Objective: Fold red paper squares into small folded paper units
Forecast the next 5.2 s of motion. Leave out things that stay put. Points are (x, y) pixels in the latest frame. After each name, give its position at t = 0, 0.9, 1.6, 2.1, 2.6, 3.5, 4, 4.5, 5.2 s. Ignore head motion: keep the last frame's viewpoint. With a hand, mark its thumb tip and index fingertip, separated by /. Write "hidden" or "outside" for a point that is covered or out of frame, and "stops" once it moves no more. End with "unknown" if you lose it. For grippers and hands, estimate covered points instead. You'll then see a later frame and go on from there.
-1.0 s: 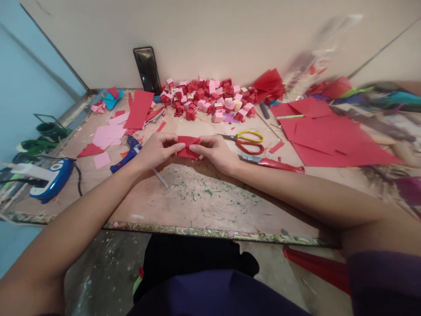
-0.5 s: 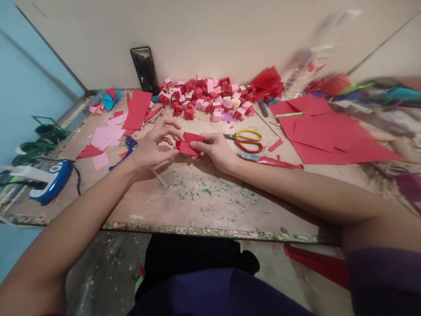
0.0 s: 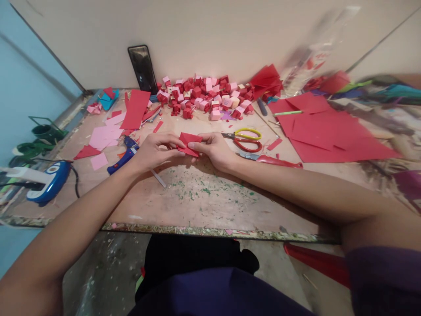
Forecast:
small folded red paper square: (190, 144) (181, 129) (185, 132) (187, 136) (188, 138) (189, 136) (189, 138) stops
left hand: (187, 153)/(186, 149) (178, 134)/(175, 139) (182, 137)/(174, 139) (185, 142)/(176, 134) (187, 141)/(183, 149) (183, 143)/(176, 141) (183, 143)/(178, 142) (183, 144)/(176, 139) (186, 142)/(181, 148)
right hand: (185, 144)/(186, 149) (189, 143)/(192, 135) (190, 137)/(194, 136) (186, 139)/(188, 145) (186, 140)/(190, 147) (188, 137)/(190, 145) (188, 138)/(188, 143) (187, 139)/(187, 145) (185, 142)/(188, 149)

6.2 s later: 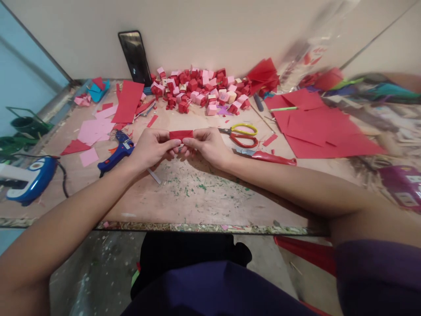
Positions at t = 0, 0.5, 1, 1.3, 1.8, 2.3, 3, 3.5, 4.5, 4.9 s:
small folded red paper square: (181, 135) (181, 134) (178, 140) (179, 139) (181, 139) (180, 141) (180, 146) (178, 142) (178, 144) (173, 141)
left hand: (182, 141)/(178, 147) (182, 139)/(178, 143) (179, 138)/(178, 138) (174, 140)/(178, 129) (180, 139)/(179, 135) (180, 140)/(174, 133) (178, 137)/(176, 137) (184, 142)/(181, 132) (179, 137)/(179, 139) (174, 132)/(173, 135)
right hand: (178, 138)/(182, 148) (178, 139)/(180, 147) (176, 142)/(177, 153) (180, 138)/(179, 147) (181, 134)/(185, 141) (182, 138)/(179, 136) (178, 138)/(176, 143) (177, 143)/(177, 146) (177, 144)/(178, 147) (175, 147)/(175, 151)

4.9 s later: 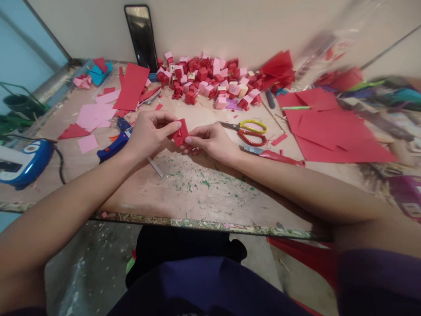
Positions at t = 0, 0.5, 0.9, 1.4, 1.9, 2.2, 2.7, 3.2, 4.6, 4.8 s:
small folded red paper square: (180, 133) (181, 135) (183, 139) (183, 142) (183, 143) (182, 143) (182, 138) (181, 134) (187, 131) (186, 132)
left hand: (181, 123)/(180, 126) (184, 127)/(183, 130) (187, 129)/(184, 134) (188, 132)/(184, 139) (190, 135)/(186, 142) (187, 134)/(185, 141) (185, 127)/(182, 132) (182, 123)/(178, 128) unknown
right hand: (181, 139)/(181, 144) (182, 137)/(183, 142) (183, 138)/(185, 143) (185, 136)/(186, 139) (184, 136)/(187, 139) (185, 135)/(187, 139) (182, 138)/(183, 146) (181, 139)/(184, 147) (189, 124)/(191, 132) (188, 125)/(190, 133)

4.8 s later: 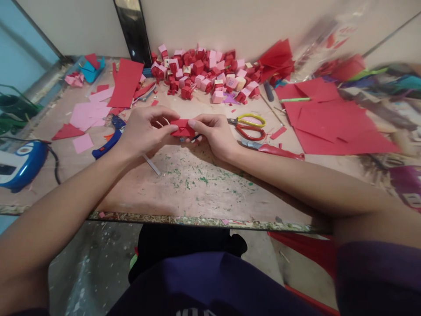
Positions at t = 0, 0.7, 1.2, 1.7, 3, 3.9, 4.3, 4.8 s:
small folded red paper square: (182, 128) (180, 125) (182, 129) (182, 125) (188, 126) (180, 111) stops
left hand: (180, 126)/(179, 119) (175, 113)/(172, 125) (181, 123)/(179, 124) (184, 127)/(179, 126) (189, 139)/(183, 132) (178, 119)/(175, 119) (178, 121)/(174, 118) (178, 119)/(173, 121)
right hand: (183, 121)/(187, 129) (182, 129)/(183, 130) (184, 129)/(184, 132) (182, 122)/(183, 131) (183, 124)/(186, 129) (186, 123)/(185, 116) (188, 120)/(188, 121) (187, 121)/(192, 122)

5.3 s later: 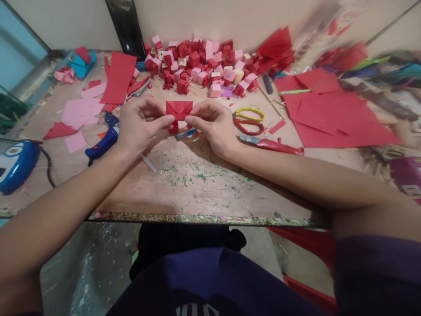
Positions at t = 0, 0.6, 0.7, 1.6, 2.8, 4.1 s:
left hand: (179, 116)/(161, 113) (182, 120)/(178, 120) (181, 119)/(176, 123) (182, 120)/(175, 129) (178, 118)/(167, 114) (184, 121)/(175, 129)
right hand: (183, 116)/(190, 114) (180, 118)/(191, 116) (180, 119)/(191, 116) (177, 119)/(184, 124) stops

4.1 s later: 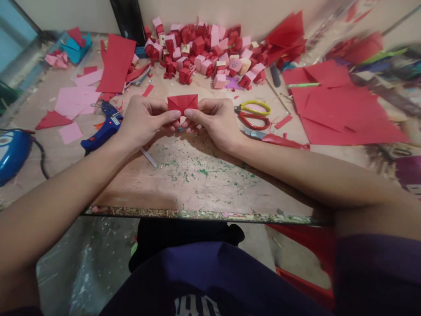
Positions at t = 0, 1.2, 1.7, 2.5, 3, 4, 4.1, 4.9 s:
small folded red paper square: (182, 104) (183, 110) (178, 116) (181, 113) (179, 118) stops
left hand: (187, 112)/(177, 121) (184, 120)/(178, 123) (182, 114)/(173, 108) (182, 120)/(180, 103) (182, 111)/(176, 112) (183, 108)/(174, 109) (182, 110)/(174, 107) (187, 113)/(180, 111)
right hand: (178, 107)/(186, 116) (175, 120)/(178, 128) (178, 121)/(179, 125) (182, 105)/(189, 112) (179, 108)/(183, 118) (180, 116)/(175, 110) (177, 115)/(172, 110) (175, 119)/(178, 122)

